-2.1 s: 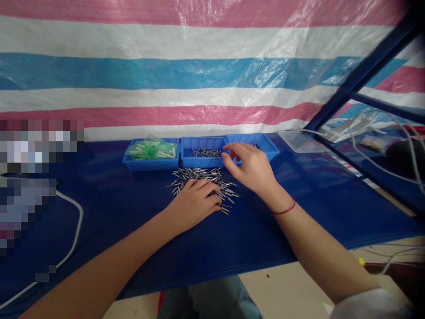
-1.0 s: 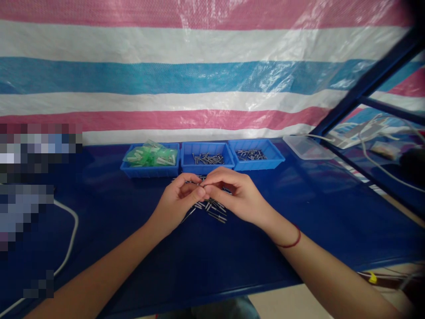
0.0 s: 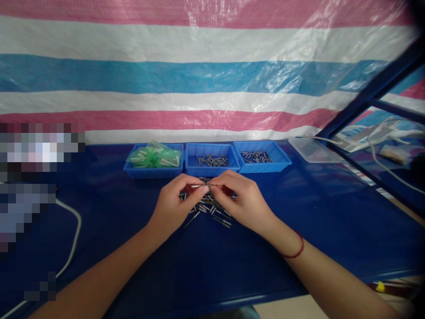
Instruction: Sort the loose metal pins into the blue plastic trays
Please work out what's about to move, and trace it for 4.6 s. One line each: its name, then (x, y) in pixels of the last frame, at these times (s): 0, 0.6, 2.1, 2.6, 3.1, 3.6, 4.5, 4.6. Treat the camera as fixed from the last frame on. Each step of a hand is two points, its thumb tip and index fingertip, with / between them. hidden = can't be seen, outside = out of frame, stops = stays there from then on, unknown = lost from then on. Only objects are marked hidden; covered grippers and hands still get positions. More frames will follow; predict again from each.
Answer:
metal pin: hidden hidden (200, 183) (209, 180) (207, 182) (204, 184) hidden hidden
left hand: (205, 189)/(204, 188) (213, 215)/(217, 208) (200, 187)/(200, 190) (202, 188)/(203, 188) (202, 188)/(201, 187) (203, 189)/(204, 187) (216, 217)/(214, 216) (216, 217)/(214, 216)
right hand: (213, 190)/(206, 191) (248, 152)/(242, 162) (224, 183)/(217, 181) (215, 184)/(213, 183) (213, 185)/(210, 184) (213, 187)/(209, 185) (241, 160)/(233, 161) (240, 162)/(233, 162)

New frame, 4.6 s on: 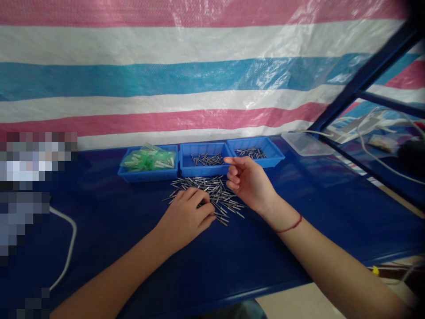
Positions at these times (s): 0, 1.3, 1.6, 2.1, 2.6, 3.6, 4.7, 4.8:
left hand: (213, 216)/(211, 215) (215, 217)/(213, 219) (211, 214)/(210, 215) (197, 189)/(198, 190) (198, 187)/(198, 186) (197, 187)/(200, 186) (203, 206)/(202, 199) (203, 203)/(202, 200)
right hand: (234, 160)/(228, 160) (227, 166)/(224, 170) (224, 169)/(221, 173) (208, 190)/(204, 192) (204, 192)/(199, 190) (209, 184)/(210, 184) (238, 156)/(232, 161) (235, 158)/(229, 163)

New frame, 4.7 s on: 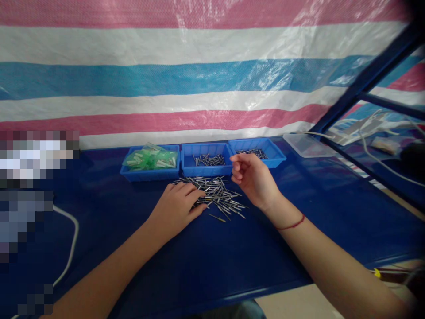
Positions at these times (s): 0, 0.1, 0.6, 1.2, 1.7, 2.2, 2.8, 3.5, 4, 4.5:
metal pin: hidden (205, 199) (200, 186) (202, 184) (203, 181) hidden hidden hidden hidden hidden
left hand: (204, 206)/(203, 199) (204, 203)/(203, 200) (197, 186)/(198, 184) (198, 187)/(198, 185) (198, 186)/(198, 185) (201, 192)/(201, 177) (187, 221)/(175, 191) (196, 204)/(197, 194) (197, 201)/(198, 189) (205, 184)/(204, 185)
right hand: (239, 157)/(233, 161) (236, 158)/(230, 164) (203, 194)/(198, 192) (203, 193)/(197, 192) (206, 186)/(207, 187) (232, 161)/(230, 170) (239, 217)/(238, 184) (224, 192)/(216, 196) (215, 183)/(212, 187) (208, 181)/(204, 188)

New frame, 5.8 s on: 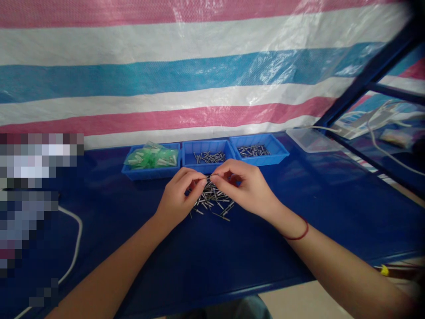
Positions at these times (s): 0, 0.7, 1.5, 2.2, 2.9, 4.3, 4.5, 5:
left hand: (204, 183)/(206, 182) (203, 208)/(211, 204) (205, 186)/(207, 186) (200, 183)/(203, 182) (203, 191)/(206, 182) (196, 183)/(198, 183) (199, 184)/(200, 184) (200, 183)/(199, 177)
right hand: (214, 179)/(214, 182) (241, 151)/(240, 143) (208, 195)/(204, 198) (209, 187)/(207, 187) (233, 158)/(233, 167) (209, 187)/(209, 192) (212, 181)/(208, 186) (209, 185)/(207, 191)

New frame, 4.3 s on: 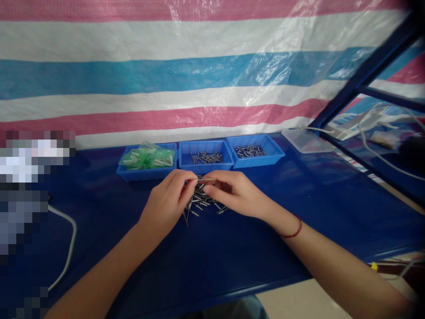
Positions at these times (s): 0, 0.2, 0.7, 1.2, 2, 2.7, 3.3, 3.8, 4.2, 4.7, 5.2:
left hand: (193, 183)/(195, 184) (196, 185)/(197, 184) (197, 183)/(196, 178) (196, 182)/(198, 179) (200, 193)/(202, 192) (203, 197)/(200, 199) (196, 183)/(197, 188) (199, 184)/(203, 185) (198, 184)/(200, 181) (207, 196)/(207, 190) (205, 201)/(206, 202)
right hand: (206, 188)/(206, 193) (209, 182)/(205, 187) (206, 186)/(204, 192) (207, 186)/(205, 188) (251, 143)/(250, 142) (219, 174)/(214, 169) (206, 182)/(205, 177) (209, 180)/(207, 177) (208, 182)/(203, 180) (255, 138)/(242, 149) (228, 156)/(223, 170)

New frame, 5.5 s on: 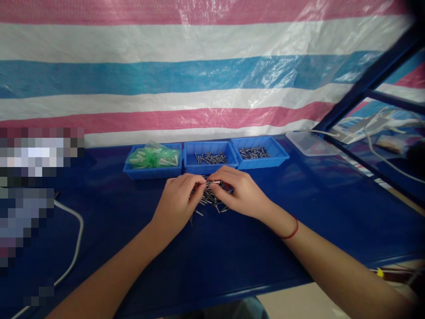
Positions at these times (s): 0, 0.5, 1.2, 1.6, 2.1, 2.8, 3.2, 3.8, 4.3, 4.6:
metal pin: (212, 182) (208, 182) (208, 180) (245, 138) hidden hidden hidden hidden hidden hidden
left hand: (203, 187)/(205, 188) (204, 184)/(206, 183) (202, 185)/(203, 187) (203, 189)/(205, 180) (218, 216)/(221, 204) (213, 199)/(212, 201) (201, 180)/(201, 180) (205, 185)/(205, 185) (207, 187)/(207, 185) (205, 186)/(203, 187)
right hand: (213, 186)/(208, 186) (208, 191)/(205, 195) (212, 184)/(213, 185) (252, 142)/(244, 151) (241, 150)/(236, 158) (223, 169)/(219, 174) (216, 182)/(208, 180) (214, 180)/(212, 179) (213, 182)/(208, 182) (214, 183)/(208, 184)

